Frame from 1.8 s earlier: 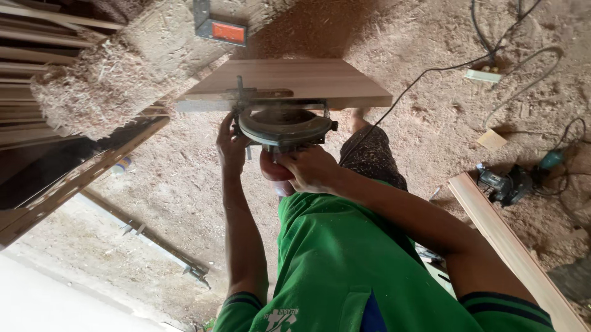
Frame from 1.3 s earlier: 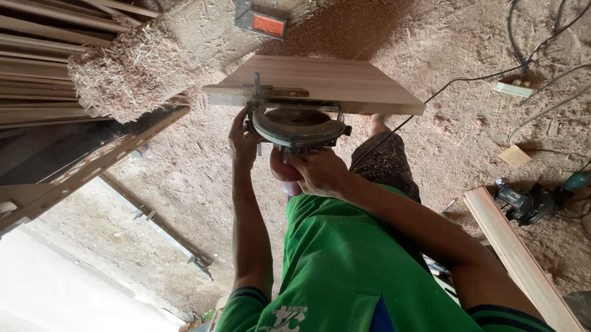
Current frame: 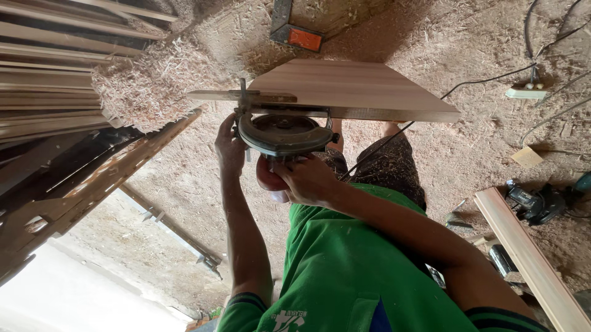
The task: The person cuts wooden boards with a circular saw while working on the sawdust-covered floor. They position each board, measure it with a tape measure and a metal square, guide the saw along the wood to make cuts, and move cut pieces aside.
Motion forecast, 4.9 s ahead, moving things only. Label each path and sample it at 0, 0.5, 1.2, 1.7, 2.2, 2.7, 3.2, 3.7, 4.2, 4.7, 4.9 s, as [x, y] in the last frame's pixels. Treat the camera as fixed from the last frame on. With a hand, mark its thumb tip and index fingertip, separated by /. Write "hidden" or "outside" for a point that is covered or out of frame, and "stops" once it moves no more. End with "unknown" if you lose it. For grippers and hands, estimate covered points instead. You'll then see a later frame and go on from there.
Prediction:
circular saw with red handle: [282, 142] [259, 141] [221, 146] [498, 178] outside outside outside outside outside outside outside
wide wooden board: [346, 89] [346, 89] [346, 89] [336, 91] [406, 103] [462, 92] [448, 95] [403, 98] [354, 110] [353, 115] [347, 113]
left hand: [246, 128]/[235, 117] [227, 125]/[216, 112] [161, 139]/[165, 119] [250, 102]/[236, 87] [320, 107]/[308, 94] [492, 113]/[483, 90] [450, 104]/[455, 91] [425, 104]/[424, 95] [370, 112]/[366, 104] [378, 115]/[358, 99] [375, 120]/[353, 96]
right hand: [286, 190]/[274, 167] [262, 186]/[251, 164] [231, 192]/[213, 173] [470, 205]/[473, 193] outside outside outside outside outside outside outside

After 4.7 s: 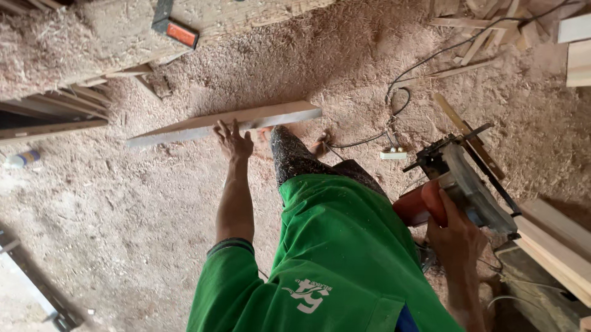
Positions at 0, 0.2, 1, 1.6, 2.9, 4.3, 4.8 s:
circular saw with red handle: [457, 187] [443, 159] outside outside outside stops
wide wooden board: [226, 123] [220, 120] [190, 78] [229, 56] [218, 65] stops
left hand: [249, 128]/[233, 111] [248, 133]/[230, 109] [219, 73]/[202, 45] [226, 43]/[226, 44] outside outside outside
right hand: [431, 214]/[442, 190] [433, 184]/[443, 161] outside outside outside outside outside

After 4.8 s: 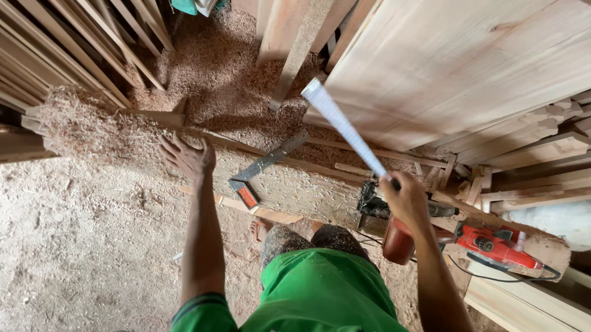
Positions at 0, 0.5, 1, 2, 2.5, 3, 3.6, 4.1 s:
wide wooden board: [254, 211] [254, 211] [254, 211] [254, 211] [254, 211] [254, 211] [276, 220] [287, 239]
black and red tape measure: [394, 185] [377, 143] [467, 100] [426, 113] [383, 196] outside [312, 310] [284, 328]
left hand: [203, 128]/[171, 127] [208, 125]/[168, 117] [210, 126]/[170, 117] [212, 123]/[173, 116] [208, 137]/[173, 128] [176, 208]/[186, 219] [316, 212]/[317, 202] [297, 248]/[309, 231]
right hand: [385, 184]/[389, 182] [363, 133]/[377, 146] [453, 83]/[458, 98] [416, 98]/[448, 104] [374, 186]/[381, 183] outside [324, 298]/[318, 305] [298, 318]/[293, 321]

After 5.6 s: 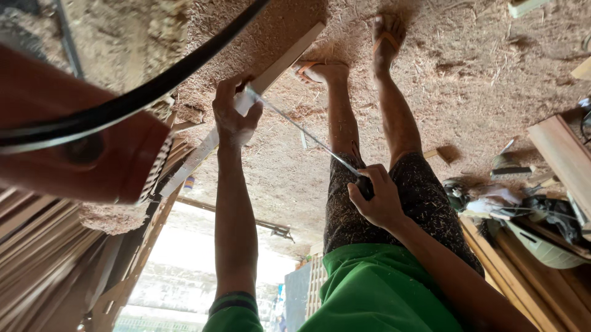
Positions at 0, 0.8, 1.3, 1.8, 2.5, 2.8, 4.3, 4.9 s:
circular saw with red handle: [65, 129] [65, 129] [65, 129] [65, 129] [65, 129] [65, 129] hidden [318, 211]
wide wooden board: [242, 106] [214, 143] [207, 151] [206, 151] [207, 153] [200, 167] [240, 166] [243, 147]
black and red tape measure: [365, 187] [363, 191] [359, 197] [360, 197] [339, 197] [235, 231] hidden outside
left hand: [257, 100]/[250, 76] [243, 107]/[240, 95] [247, 103]/[247, 96] [247, 103]/[248, 94] [265, 120]/[247, 98] [228, 140]/[224, 127] [238, 175]/[222, 174] [233, 172]/[215, 158]
right hand: [350, 186]/[360, 171] [342, 194]/[356, 183] [336, 201]/[350, 191] [337, 201]/[350, 189] [318, 204]/[319, 185] [227, 248]/[217, 209] unknown

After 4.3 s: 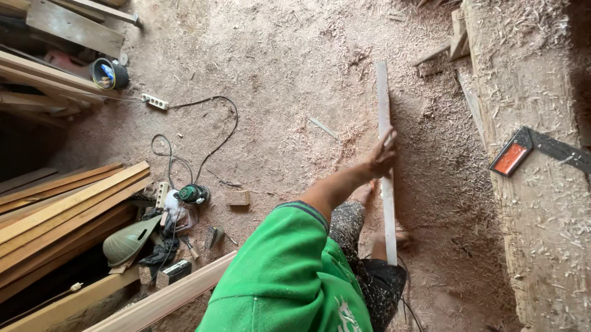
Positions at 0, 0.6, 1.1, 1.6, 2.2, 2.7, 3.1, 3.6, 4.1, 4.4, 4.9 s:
circular saw with red handle: hidden [390, 322] [378, 292] [372, 284] [369, 277] [371, 270] [373, 261] [374, 247] [372, 238] [372, 230] [371, 217]
wide wooden board: [386, 164] [400, 189] [402, 172] stops
left hand: [392, 182]/[397, 152] [395, 174]/[418, 176] [399, 212]/[395, 201] [382, 261]/[398, 244] [378, 255]/[392, 239] [378, 249]/[394, 235] [384, 242]/[397, 226] [385, 228]/[396, 211] [376, 213]/[392, 199] [374, 206]/[392, 192] [373, 193]/[392, 179]

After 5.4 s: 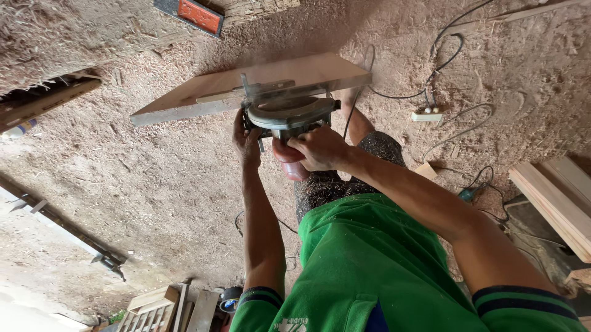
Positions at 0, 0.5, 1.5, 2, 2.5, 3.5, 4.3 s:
circular saw with red handle: [289, 122] [267, 125] [226, 133] [209, 135] [194, 137] [168, 146] [123, 160]
left hand: [258, 128]/[242, 105] [239, 130]/[223, 109] [201, 136]/[185, 117] [185, 138]/[169, 120] [172, 139]/[157, 123] [141, 147]/[129, 132] [74, 159]/[80, 143]
right hand: [300, 158]/[293, 146] [275, 163]/[269, 150] [232, 168]/[223, 158] [215, 171]/[205, 160] [197, 176]/[188, 165] [157, 189]/[156, 174] [120, 211]/[105, 187]

